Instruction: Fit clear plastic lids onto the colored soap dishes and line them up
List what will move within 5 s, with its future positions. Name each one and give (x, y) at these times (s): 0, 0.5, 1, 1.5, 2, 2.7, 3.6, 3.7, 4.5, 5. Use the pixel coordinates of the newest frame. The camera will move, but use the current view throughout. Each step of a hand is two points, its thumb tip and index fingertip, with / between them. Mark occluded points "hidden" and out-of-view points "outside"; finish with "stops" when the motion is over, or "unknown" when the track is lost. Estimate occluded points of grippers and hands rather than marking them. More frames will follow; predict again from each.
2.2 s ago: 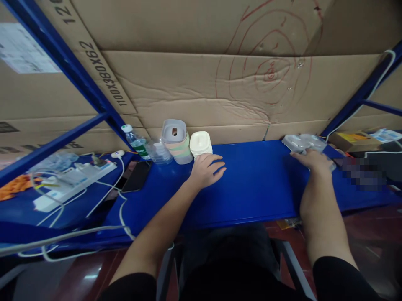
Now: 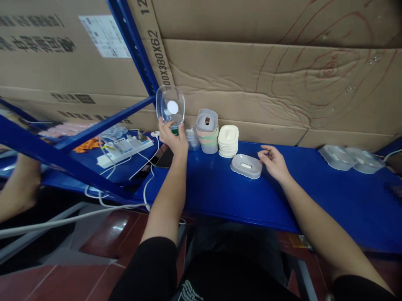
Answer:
clear plastic lid: (171, 106) (186, 132) (189, 130) (189, 133) stops
grey slotted soap dish tray: (246, 165) (246, 165) (245, 164) (248, 157) (259, 157) (205, 116) stops
cream soap dish base: (246, 174) (246, 174) (246, 174) (246, 174) (246, 174) (245, 166) (244, 166) (245, 164) (261, 152) (230, 136)
left hand: (181, 124)/(175, 122) (193, 131)/(182, 122) (196, 130)/(188, 121) (242, 166)/(241, 152) (249, 174)/(254, 157) (207, 130)/(194, 118) (224, 139)/(215, 125) (226, 141)/(219, 127) (247, 164)/(249, 159) (231, 146)/(231, 141)
right hand: (258, 153)/(260, 147) (255, 158)/(257, 148) (245, 178)/(245, 158) (249, 167)/(252, 149) (284, 142)/(273, 149) (248, 167)/(247, 157) (248, 179)/(248, 159) (249, 178)/(248, 160) (276, 148)/(271, 137) (264, 150)/(263, 140)

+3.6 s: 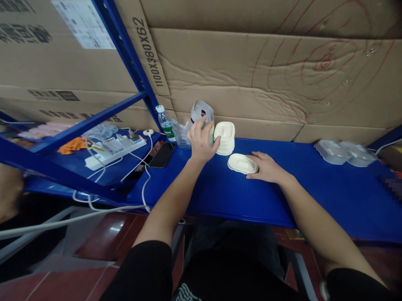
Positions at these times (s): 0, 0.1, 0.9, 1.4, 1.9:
cream soap dish base: (242, 164) (242, 162) (259, 150) (226, 133) (226, 132)
left hand: (220, 136)/(210, 121) (222, 138)/(215, 124) (244, 161)/(247, 156) (227, 143)/(228, 138) (226, 141)/(226, 134)
right hand: (246, 176)/(246, 156) (247, 175)/(246, 157) (273, 144)/(268, 133) (262, 146)/(261, 137) (262, 146)/(262, 138)

